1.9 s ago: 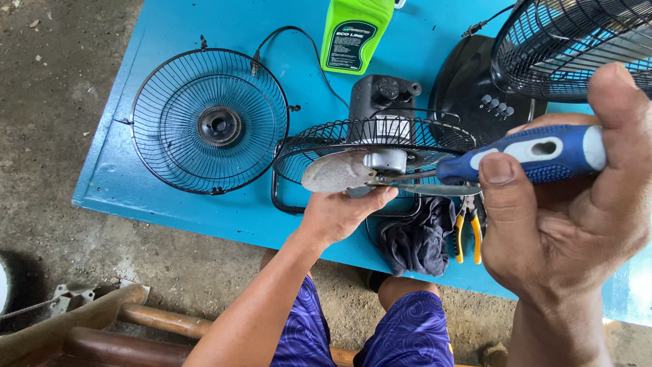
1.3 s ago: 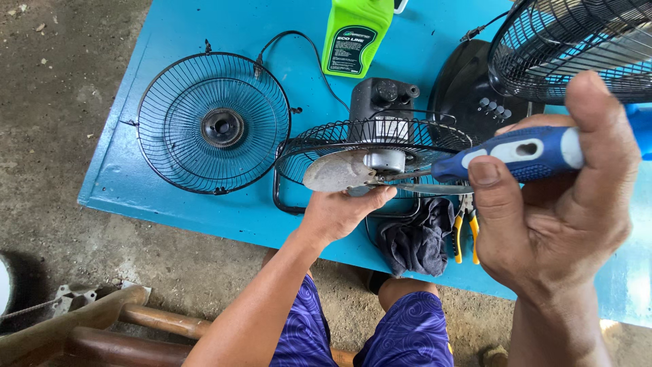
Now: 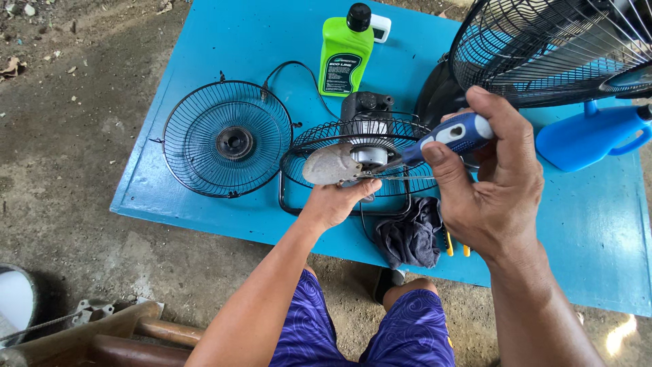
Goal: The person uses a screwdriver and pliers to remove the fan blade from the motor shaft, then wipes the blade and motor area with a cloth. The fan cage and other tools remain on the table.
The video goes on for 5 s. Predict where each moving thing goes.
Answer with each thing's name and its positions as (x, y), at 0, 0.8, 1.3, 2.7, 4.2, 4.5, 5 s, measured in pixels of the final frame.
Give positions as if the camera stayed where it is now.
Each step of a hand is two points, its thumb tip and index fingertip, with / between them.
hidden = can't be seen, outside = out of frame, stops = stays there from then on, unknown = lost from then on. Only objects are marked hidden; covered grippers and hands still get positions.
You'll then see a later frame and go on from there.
right hand: (428, 146)/(474, 102) (424, 145)/(468, 101) (416, 148)/(462, 101) (414, 154)/(456, 109) (412, 157)/(447, 106) (427, 148)/(466, 102) (425, 147)/(467, 105)

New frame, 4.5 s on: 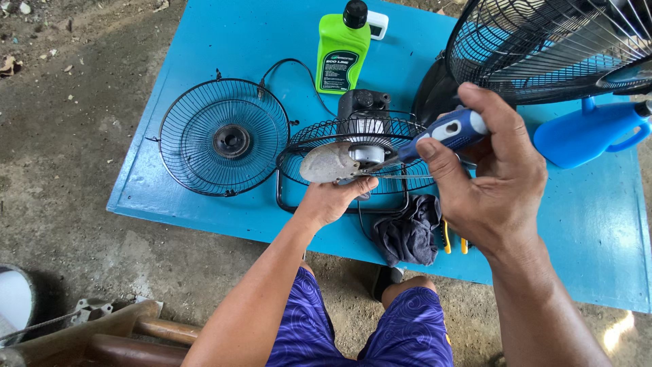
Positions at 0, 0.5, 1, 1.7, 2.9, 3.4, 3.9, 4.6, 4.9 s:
blue and white screwdriver: (428, 140) (428, 139) (424, 138) (424, 138) (556, 238) (530, 231) stops
yellow-handled pliers: (453, 236) (453, 236) (453, 236) (453, 236) (453, 236) (457, 222) (483, 224) (502, 246) (473, 217)
gray metal fan blade: (345, 168) (344, 168) (342, 168) (344, 167) (374, 178) (364, 177) (367, 186) (355, 186) (355, 186)
left hand: (376, 180)/(372, 170) (375, 181)/(371, 170) (375, 181)/(371, 171) (376, 181)/(370, 171) (372, 178)/(362, 179) (372, 178)/(365, 175) (378, 194)/(350, 159) (422, 224)/(425, 223) (396, 201)/(401, 191)
right hand: (424, 143)/(463, 96) (423, 142)/(464, 99) (419, 138)/(461, 96) (406, 147)/(456, 101) (490, 210)/(506, 215) (431, 244)/(452, 232) (497, 215)/(484, 217) (514, 192)/(499, 193) (474, 172)/(466, 150)

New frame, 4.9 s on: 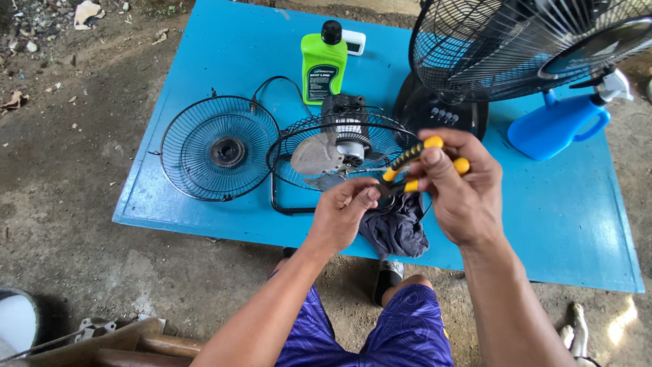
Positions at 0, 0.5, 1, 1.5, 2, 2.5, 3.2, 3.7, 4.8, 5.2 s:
yellow-handled pliers: (414, 171) (379, 155) (369, 130) (371, 139) (362, 143) (357, 145) (360, 139) (350, 139) (312, 116) (288, 109)
gray metal fan blade: (332, 161) (332, 161) (319, 169) (337, 161) (329, 161) (332, 161) (326, 162) (306, 153) (319, 154) (314, 154)
left hand: (374, 190)/(381, 182) (352, 172)/(355, 165) (358, 177)/(352, 161) (338, 175)/(331, 176) (332, 173)/(323, 189) (336, 175)/(328, 189) (322, 149)/(306, 145) (353, 153)/(353, 138) (299, 163)/(310, 158) (299, 158)/(315, 157)
right hand: (430, 150)/(425, 135) (399, 144)/(400, 122) (397, 124)/(395, 99) (388, 134)/(384, 113) (388, 135)/(383, 116) (379, 136)/(370, 123) (365, 124)/(379, 121) (361, 132)/(370, 118) (352, 139)/(362, 143) (349, 146)/(359, 152)

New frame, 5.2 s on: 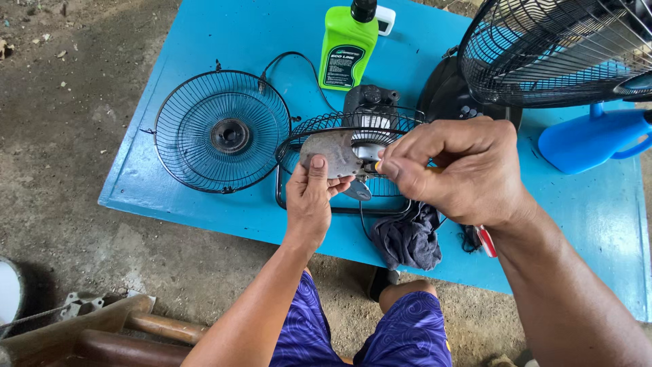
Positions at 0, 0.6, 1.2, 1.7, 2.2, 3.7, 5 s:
yellow-handled pliers: (381, 166) (385, 157) (399, 167) (391, 161) (405, 166) (390, 163) (370, 151)
left hand: (318, 158)/(334, 154) (318, 157)/(335, 153) (316, 156)/(333, 153) (314, 157)/(333, 153) (317, 155)/(335, 155) (315, 160)/(330, 160) (334, 166)/(336, 158)
right hand: (394, 164)/(406, 172) (399, 160)/(395, 148) (409, 169)/(406, 158) (402, 142)/(412, 154) (398, 169)/(409, 173) (391, 169)/(389, 158) (426, 177)/(407, 164)

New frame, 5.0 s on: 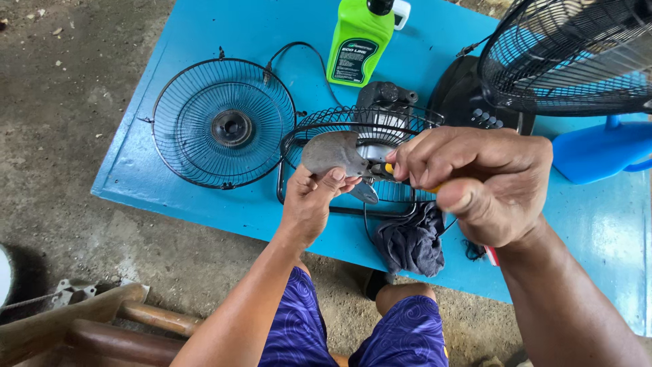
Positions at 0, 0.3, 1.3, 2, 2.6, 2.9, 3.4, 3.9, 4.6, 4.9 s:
yellow-handled pliers: (392, 170) (396, 175) (376, 174) (391, 171) (427, 170) (431, 173) (418, 174) (412, 179) (398, 182) (403, 168)
gray metal fan blade: (348, 163) (345, 163) (345, 166) (345, 167) (348, 168) (349, 168) (349, 168) (350, 169) (335, 171) (337, 170)
left hand: (341, 172)/(343, 162) (349, 176)/(355, 168) (351, 178)/(357, 176) (351, 178)/(357, 172) (351, 180)/(357, 175) (353, 179)/(359, 177) (355, 180)/(361, 178) (358, 185)/(360, 192) (393, 192)/(397, 160) (395, 180)/(397, 154)
right hand: (458, 208)/(431, 185) (451, 162)/(426, 185) (421, 177)/(433, 202) (384, 183)/(369, 161) (459, 161)/(467, 133) (451, 155)/(465, 131) (420, 149)/(437, 127) (419, 160)/(437, 131) (407, 189)/(396, 164) (402, 174)/(400, 148)

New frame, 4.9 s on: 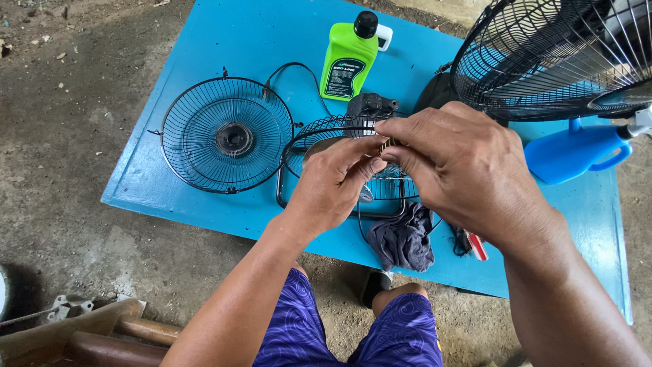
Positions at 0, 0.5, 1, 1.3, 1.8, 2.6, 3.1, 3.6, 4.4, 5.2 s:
yellow-handled pliers: (389, 149) (388, 146) (406, 146) (402, 147) (400, 144) (395, 149) (398, 151) (400, 165) (368, 164) (393, 159)
left hand: (383, 162)/(385, 142) (379, 160)/(383, 141) (374, 161)/(381, 146) (374, 158)/(383, 142) (371, 157)/(379, 140) (373, 162)/(380, 139) (375, 163)/(376, 150) (370, 162)/(367, 142) (320, 147)/(320, 151) (321, 150)/(318, 157)
right hand: (388, 149)/(386, 126) (385, 149)/(383, 125) (388, 139)/(403, 121) (390, 147)/(403, 127) (389, 145)/(405, 115) (389, 156)/(386, 137) (394, 160)/(391, 158) (395, 136)/(389, 152) (384, 156)/(387, 165) (378, 173)/(384, 166)

